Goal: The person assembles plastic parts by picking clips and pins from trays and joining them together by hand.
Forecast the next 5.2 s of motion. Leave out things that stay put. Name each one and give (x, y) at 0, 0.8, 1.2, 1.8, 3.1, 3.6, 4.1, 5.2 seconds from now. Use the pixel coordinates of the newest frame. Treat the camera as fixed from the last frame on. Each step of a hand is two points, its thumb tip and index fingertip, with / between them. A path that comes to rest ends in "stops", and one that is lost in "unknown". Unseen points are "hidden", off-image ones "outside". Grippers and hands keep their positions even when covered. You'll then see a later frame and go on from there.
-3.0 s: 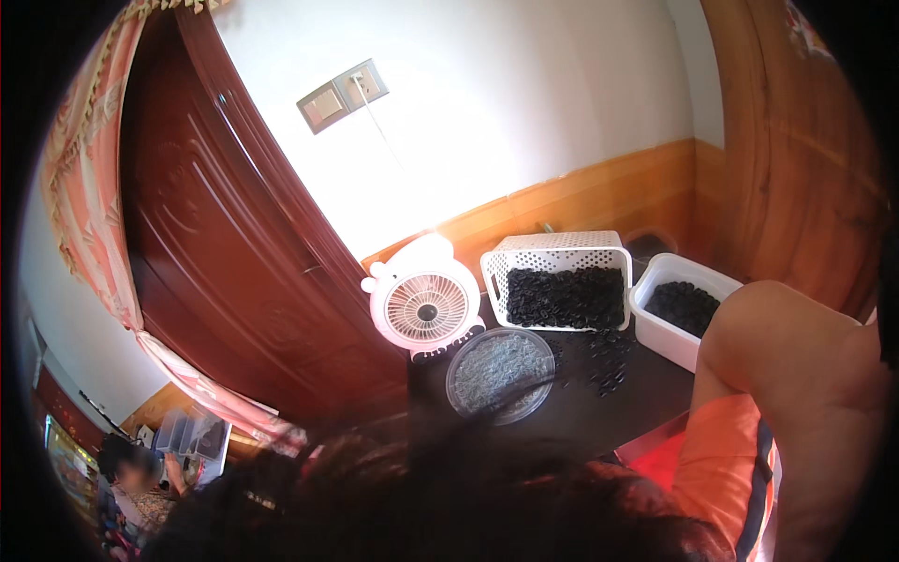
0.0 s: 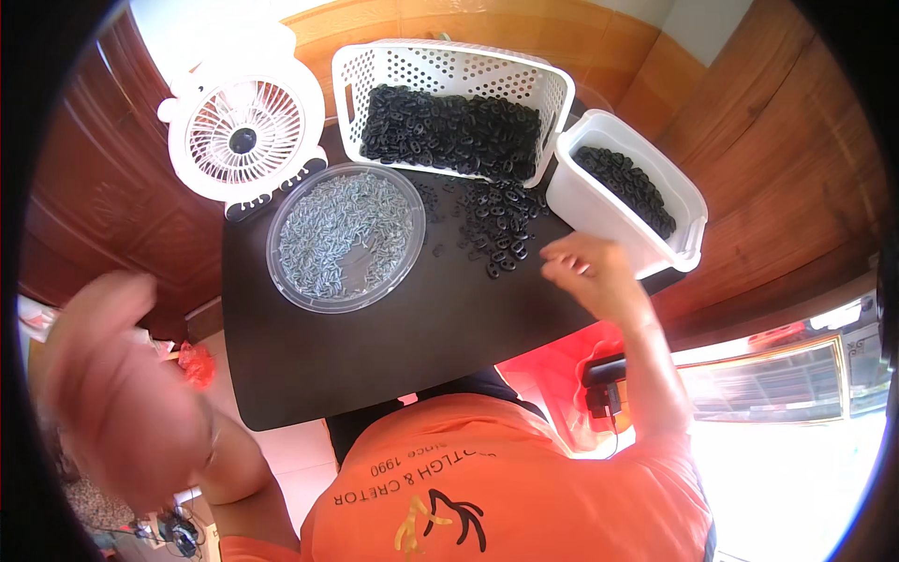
left hand: (122, 499)/(79, 381) (328, 233)/(346, 233) (339, 241)/(355, 249) (340, 247)/(357, 258) (322, 240)/(335, 253) (308, 233)/(323, 244) (307, 232)/(322, 242) (354, 254)/(362, 263)
right hand: (551, 272)/(550, 255) (461, 223)/(459, 205) (360, 247)/(344, 230) (358, 259)/(342, 241) (452, 248)/(448, 235) (454, 249)/(456, 243) (459, 251)/(461, 241) (367, 264)/(358, 250)

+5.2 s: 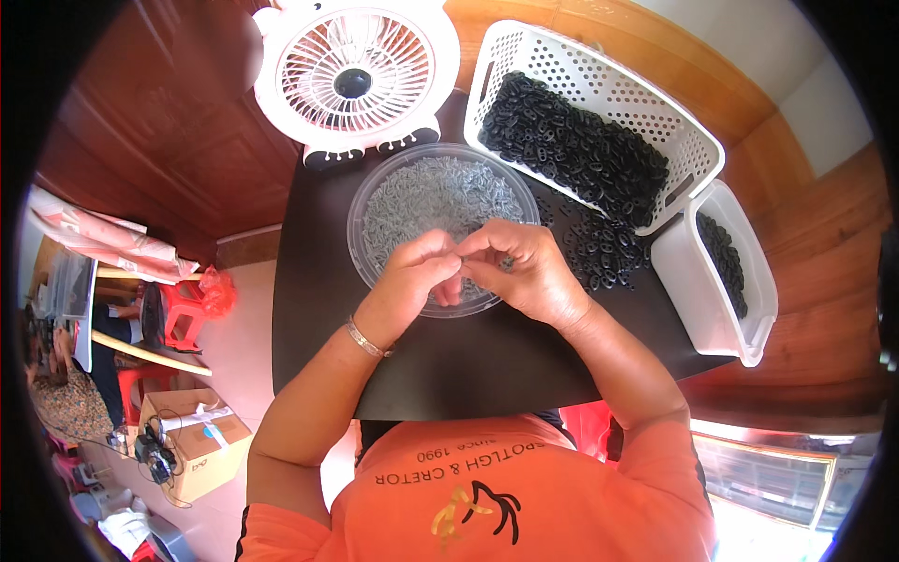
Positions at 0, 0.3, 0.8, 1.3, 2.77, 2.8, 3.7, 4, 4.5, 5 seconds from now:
black plastic clip: hidden hidden (447, 237) hidden (457, 252) stops
left hand: (454, 256)/(458, 267) (451, 250)/(460, 259) (443, 238)/(448, 249) (446, 243)/(449, 256) (444, 247)/(449, 263) (442, 245)/(447, 261) (451, 251)/(453, 259) (455, 255)/(454, 263) stops
right hand: (467, 272)/(462, 254) (468, 267)/(457, 242) (495, 273)/(489, 265) (486, 232)/(478, 228) (473, 248)/(472, 252) (474, 248)/(471, 250) (475, 248)/(476, 250) stops

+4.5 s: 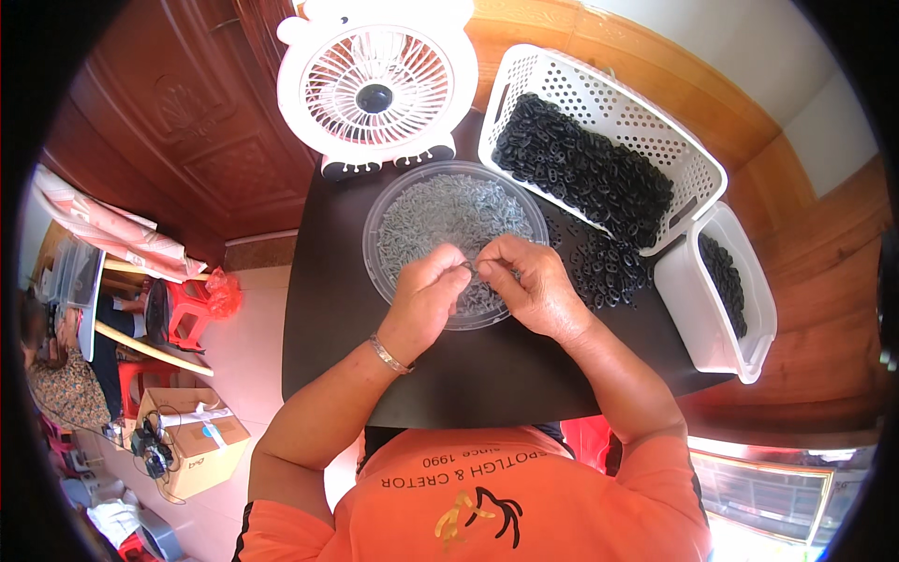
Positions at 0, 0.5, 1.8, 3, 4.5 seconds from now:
left hand: (465, 270)/(463, 281) (464, 268)/(465, 282) (447, 256)/(459, 265) (455, 265)/(458, 273) (447, 256)/(468, 269)
right hand: (487, 268)/(488, 268) (485, 262)/(490, 264) (474, 254)/(468, 251) (481, 264)/(477, 245) (463, 286)/(463, 255)

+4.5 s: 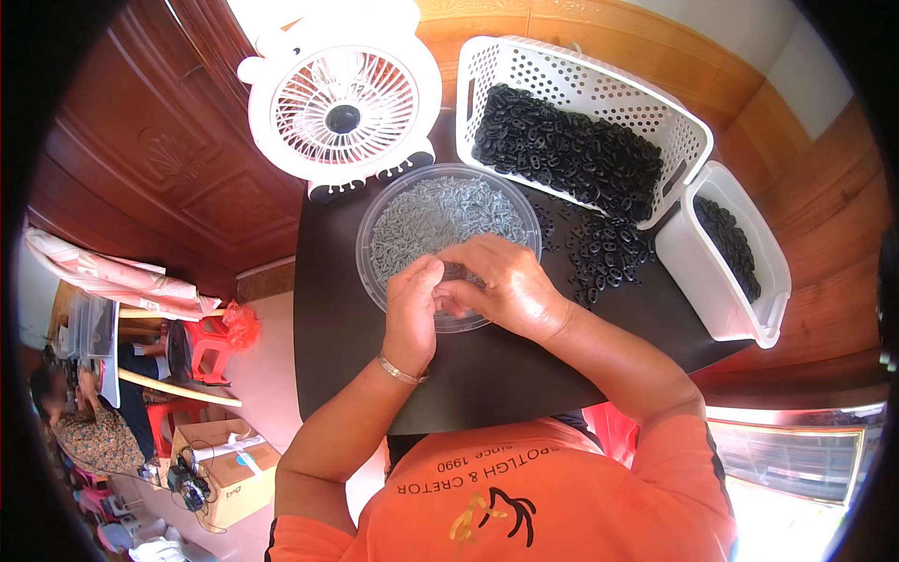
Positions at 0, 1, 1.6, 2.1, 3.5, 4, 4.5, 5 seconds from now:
small gray pin: hidden hidden hidden hidden (439, 261) (443, 259) (424, 243) (438, 256)
left hand: (435, 261)/(459, 271) (442, 274)/(454, 295) (439, 270)/(440, 278) (446, 272)/(440, 273) (435, 263)/(439, 265) (437, 266)/(437, 269) (418, 254)/(416, 256) (433, 262)/(434, 264)
right hand: (456, 288)/(450, 258) (450, 305)/(447, 268) (452, 281)/(457, 272) (459, 281)/(469, 292) (460, 275)/(460, 282) (459, 274)/(458, 286) (467, 269)/(472, 281) (464, 271)/(466, 281)

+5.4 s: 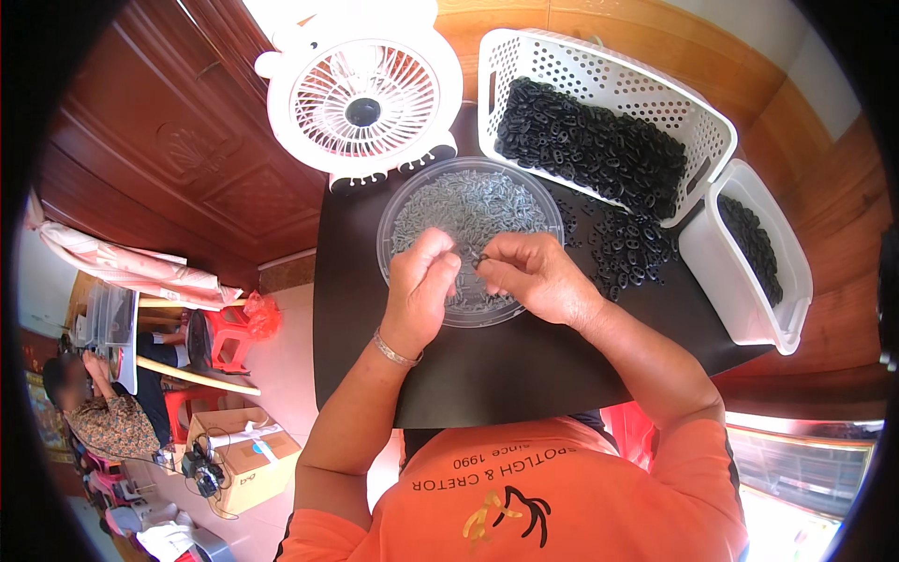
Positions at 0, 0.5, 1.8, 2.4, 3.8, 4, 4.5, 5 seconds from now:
small gray pin: (462, 253) (464, 254) (462, 252) hidden (450, 243) (439, 241) (460, 266) (469, 254)
left hand: (454, 257)/(454, 258) (456, 260)/(456, 261) (445, 253)/(451, 267) (450, 260)/(452, 265) (441, 250)/(437, 250) (437, 248)/(434, 251) (448, 252)/(449, 258) (455, 265)/(449, 268)

